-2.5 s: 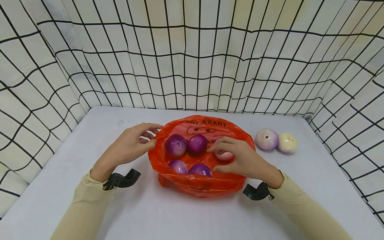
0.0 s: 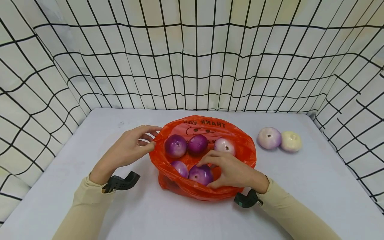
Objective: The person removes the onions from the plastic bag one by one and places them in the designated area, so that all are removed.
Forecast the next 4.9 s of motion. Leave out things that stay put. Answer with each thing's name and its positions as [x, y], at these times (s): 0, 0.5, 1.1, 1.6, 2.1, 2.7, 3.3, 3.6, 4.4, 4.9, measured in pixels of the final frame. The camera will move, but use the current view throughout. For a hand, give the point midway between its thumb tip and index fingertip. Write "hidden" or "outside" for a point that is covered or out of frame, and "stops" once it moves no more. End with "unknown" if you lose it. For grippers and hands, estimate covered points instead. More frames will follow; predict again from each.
large purple onion: [200, 175] [202, 172] [204, 168] [207, 163] [210, 156] [218, 150] [228, 146] [236, 143] [254, 141] [265, 142]
right hand: [195, 177] [197, 173] [199, 170] [202, 164] [207, 158] [214, 151] [225, 146] [232, 143] [251, 143] [262, 143]

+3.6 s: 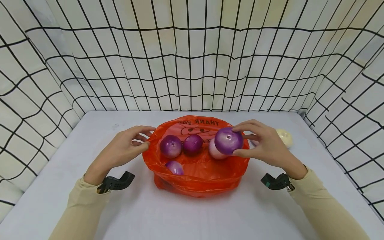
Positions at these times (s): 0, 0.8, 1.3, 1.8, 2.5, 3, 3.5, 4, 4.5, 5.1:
large purple onion: [229, 141] [248, 139] [259, 139] [265, 141] [265, 148] [264, 152] [263, 152] [263, 152] [262, 153] [258, 158]
right hand: [226, 142] [244, 141] [254, 141] [259, 143] [259, 148] stops

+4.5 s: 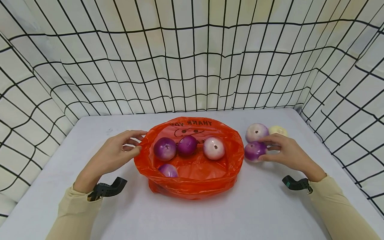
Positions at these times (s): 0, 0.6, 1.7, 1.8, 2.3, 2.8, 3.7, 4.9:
right hand: [251, 149] [252, 148] [233, 135] [229, 135] [212, 140] [205, 146] [204, 146] [201, 148]

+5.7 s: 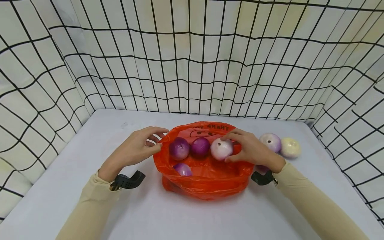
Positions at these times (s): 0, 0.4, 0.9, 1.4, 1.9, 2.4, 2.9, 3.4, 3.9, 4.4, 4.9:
pale pinkish-white onion: [221, 149] [226, 148] [236, 146] [249, 145] [263, 145] [275, 146] [284, 148] [289, 150] [292, 153] [295, 156] [295, 160]
right hand: [215, 151] [220, 150] [231, 148] [244, 147] [257, 148] [269, 149] [278, 150] [283, 152] [286, 154] [290, 157] [289, 160]

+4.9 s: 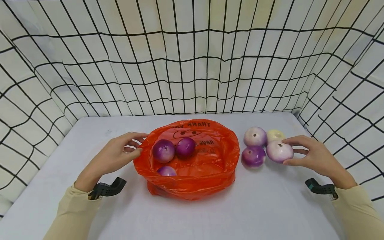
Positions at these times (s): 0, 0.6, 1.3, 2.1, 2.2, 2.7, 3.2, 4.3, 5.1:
pale pinkish-white onion: [280, 152] [278, 156] [277, 157] [275, 160] stops
right hand: [274, 153] [273, 157] [272, 158] [272, 156] [272, 155] [270, 151] [253, 141] [212, 130] [193, 128]

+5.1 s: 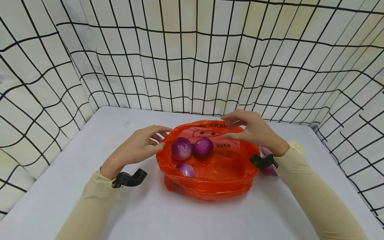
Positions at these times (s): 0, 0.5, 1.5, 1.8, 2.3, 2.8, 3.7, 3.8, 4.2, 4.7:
right hand: [216, 129] [204, 132] [196, 143] [196, 143] [195, 144] [195, 146] [194, 149] [194, 150] [195, 151] [200, 150]

